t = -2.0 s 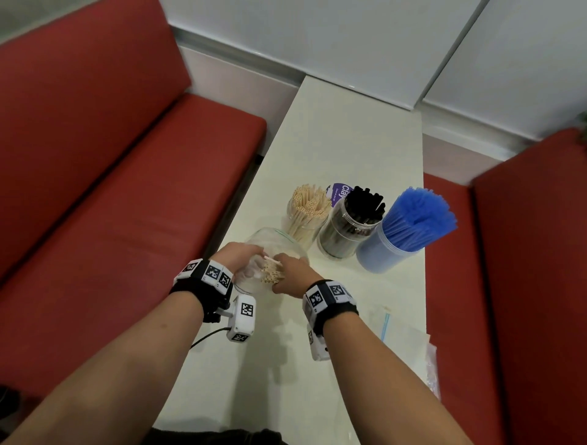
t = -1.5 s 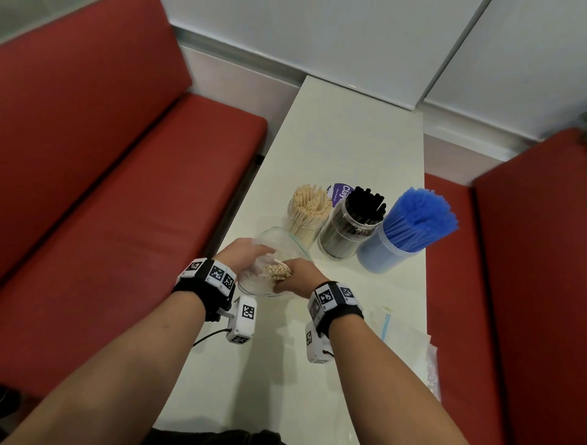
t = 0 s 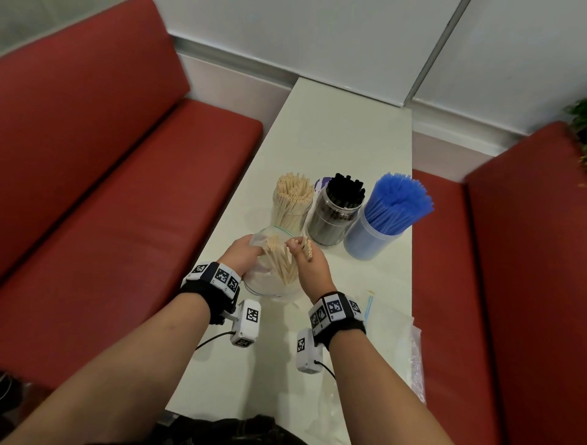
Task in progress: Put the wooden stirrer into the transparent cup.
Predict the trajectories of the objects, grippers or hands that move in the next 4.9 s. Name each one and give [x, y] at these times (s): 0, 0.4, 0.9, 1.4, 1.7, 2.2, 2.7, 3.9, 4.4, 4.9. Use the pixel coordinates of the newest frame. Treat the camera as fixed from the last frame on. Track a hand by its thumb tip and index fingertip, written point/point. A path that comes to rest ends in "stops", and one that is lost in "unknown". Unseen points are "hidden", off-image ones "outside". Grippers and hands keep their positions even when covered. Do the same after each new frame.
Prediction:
bunch of wooden stirrers: [305, 250] [311, 248] [318, 226] [331, 124] [318, 141] [310, 152] [298, 167] hidden hidden hidden
left hand: [274, 247]/[272, 242] [278, 244]/[277, 241] [274, 250]/[276, 244] [267, 247]/[272, 242] [270, 239]/[277, 234] [269, 240]/[277, 236] [267, 244]/[273, 238] [268, 244]/[271, 239] [269, 236]/[271, 238] [269, 241]/[271, 242]
right hand: [292, 241]/[288, 248] [298, 245]/[292, 242] [301, 200]/[308, 214] [332, 82]/[335, 110] [320, 103]/[323, 127] [298, 135]/[303, 154] [281, 151]/[288, 168] [273, 178]/[291, 159] [296, 233]/[293, 239] [278, 263]/[276, 266]

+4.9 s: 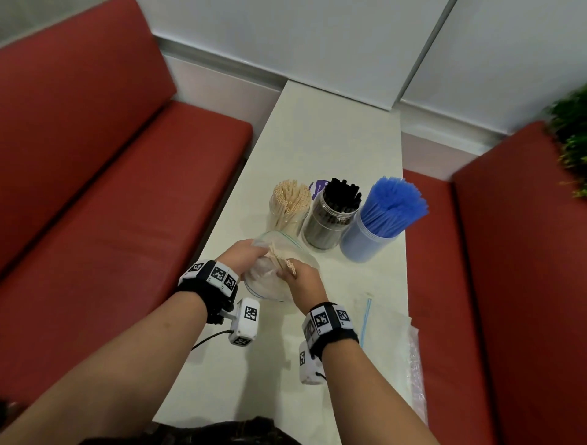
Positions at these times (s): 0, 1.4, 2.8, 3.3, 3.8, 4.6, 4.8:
clear zip plastic bag: [277, 268] [278, 270] [273, 268] [266, 264] stops
bunch of wooden stirrers: [283, 262] [334, 154] hidden hidden hidden hidden hidden
bunch of wooden stirrers: hidden hidden hidden hidden [273, 269] [295, 240] [294, 239]
left hand: [268, 248]/[270, 249] [265, 249]/[266, 250] [260, 249]/[264, 250] [257, 247]/[257, 249] [262, 253]/[265, 252] stops
right hand: [279, 270]/[277, 273] [344, 131]/[343, 130] [271, 169]/[293, 146] [273, 231]/[265, 229] [280, 280]/[275, 265] [289, 237]/[286, 236] [289, 231]/[285, 227]

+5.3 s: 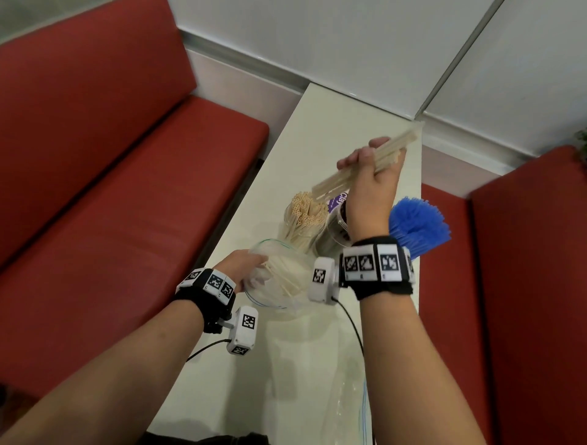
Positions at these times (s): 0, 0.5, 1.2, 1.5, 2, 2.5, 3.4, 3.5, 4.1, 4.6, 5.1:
bunch of wooden stirrers: [369, 161] [350, 182] [336, 181] [338, 183] [320, 193] hidden hidden hidden hidden hidden hidden
bunch of wooden stirrers: hidden hidden hidden hidden hidden [286, 280] [286, 280] [290, 277] [304, 263] [297, 264] [337, 187]
right hand: [367, 153]/[369, 146] [355, 177]/[357, 169] [340, 175]/[340, 168] [340, 177]/[343, 170] [313, 190]/[314, 186] [290, 200]/[298, 188] [301, 244]/[300, 263] [309, 272]/[309, 283] [298, 264]/[294, 266] [298, 272]/[290, 276] [337, 182]/[331, 180]

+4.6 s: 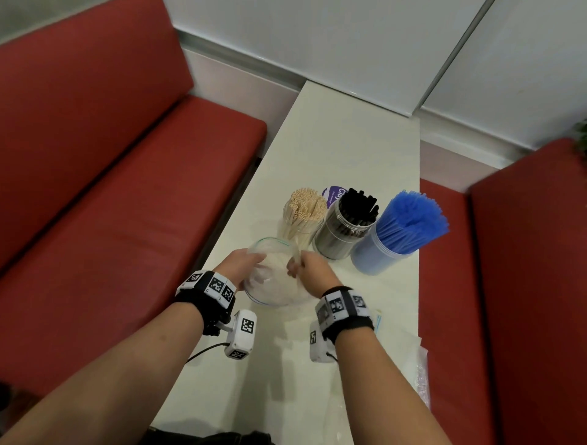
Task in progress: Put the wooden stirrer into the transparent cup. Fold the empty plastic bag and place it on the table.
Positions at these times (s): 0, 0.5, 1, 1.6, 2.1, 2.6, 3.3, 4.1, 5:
clear zip plastic bag: [274, 273] [284, 273] [279, 273] [278, 274] [276, 274] [309, 289] [366, 276] [376, 276] [343, 268]
bunch of wooden stirrers: [296, 259] [334, 181] hidden hidden hidden hidden hidden hidden hidden
left hand: [265, 257]/[266, 259] [268, 257]/[268, 259] [266, 256]/[264, 259] [265, 256]/[263, 259] [268, 239]/[269, 245] [304, 253]/[310, 244] [346, 235]/[355, 243] [320, 201]/[330, 217] [321, 276]/[326, 265]
right hand: [297, 267]/[290, 271] [334, 176]/[328, 175] [305, 182]/[311, 168] [283, 208]/[301, 185] [305, 279]/[309, 282] [357, 282]/[361, 282] [412, 257]/[404, 263] [477, 258]/[481, 270] [386, 261]/[384, 260]

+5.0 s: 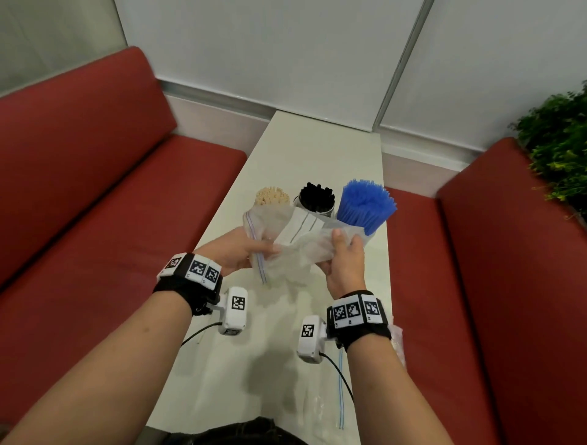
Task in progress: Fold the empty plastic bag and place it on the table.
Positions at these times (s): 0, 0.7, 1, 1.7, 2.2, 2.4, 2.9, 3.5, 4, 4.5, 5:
clear zip plastic bag: [299, 240] [190, 229] [168, 238] [200, 214] [192, 214] [199, 214] [207, 216] [205, 224] [192, 234] [179, 239] [208, 232]
transparent cup of wooden stirrers: [271, 206] [271, 206] [271, 206] [271, 206] [265, 176] [268, 179] [271, 179] [268, 201] [263, 208] stops
single wooden stirrer: hidden [226, 265] [226, 265] [226, 265] [226, 265] [226, 265] [226, 265] [226, 265] [226, 265] [247, 217] [271, 160]
left hand: [278, 247]/[284, 239] [130, 184]/[146, 202] [132, 204]/[150, 215] [150, 180]/[164, 193] [144, 195]/[157, 203] [156, 198]/[167, 211] [169, 204]/[180, 212] [167, 205]/[178, 221] [153, 209]/[163, 226] [142, 229]/[151, 243] [166, 202]/[177, 204]
right hand: [336, 231]/[335, 231] [243, 276]/[240, 283] [213, 299]/[222, 296] [272, 237]/[271, 235] [260, 186]/[273, 177] [258, 185]/[281, 170] [266, 182]/[277, 177] [259, 214]/[272, 207] [264, 244]/[270, 238] [236, 287]/[238, 291] [278, 177]/[278, 175]

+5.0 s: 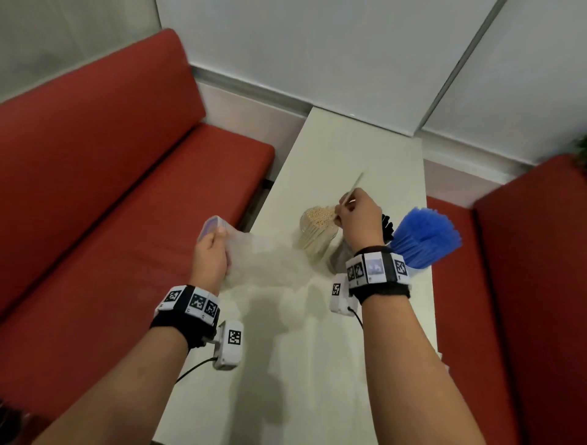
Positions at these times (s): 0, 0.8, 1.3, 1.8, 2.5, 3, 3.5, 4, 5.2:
clear zip plastic bag: [261, 260] [264, 265] [263, 263] [317, 271] [386, 327] [400, 324] [413, 311] [397, 314] [411, 416]
left hand: [221, 226]/[230, 227] [227, 235]/[239, 241] [236, 234]/[249, 242] [295, 240]/[294, 237] [354, 236]/[349, 252] [359, 327]/[373, 310] [382, 260]/[361, 245] [346, 282]/[358, 271] [437, 381]/[380, 343]
right hand: [341, 206]/[341, 204] [334, 208]/[345, 195] [310, 207]/[320, 193] [373, 271]/[364, 274] [472, 283]/[479, 283] [445, 281]/[441, 305] [502, 291]/[463, 299] [446, 324]/[444, 309] [429, 401]/[436, 392]

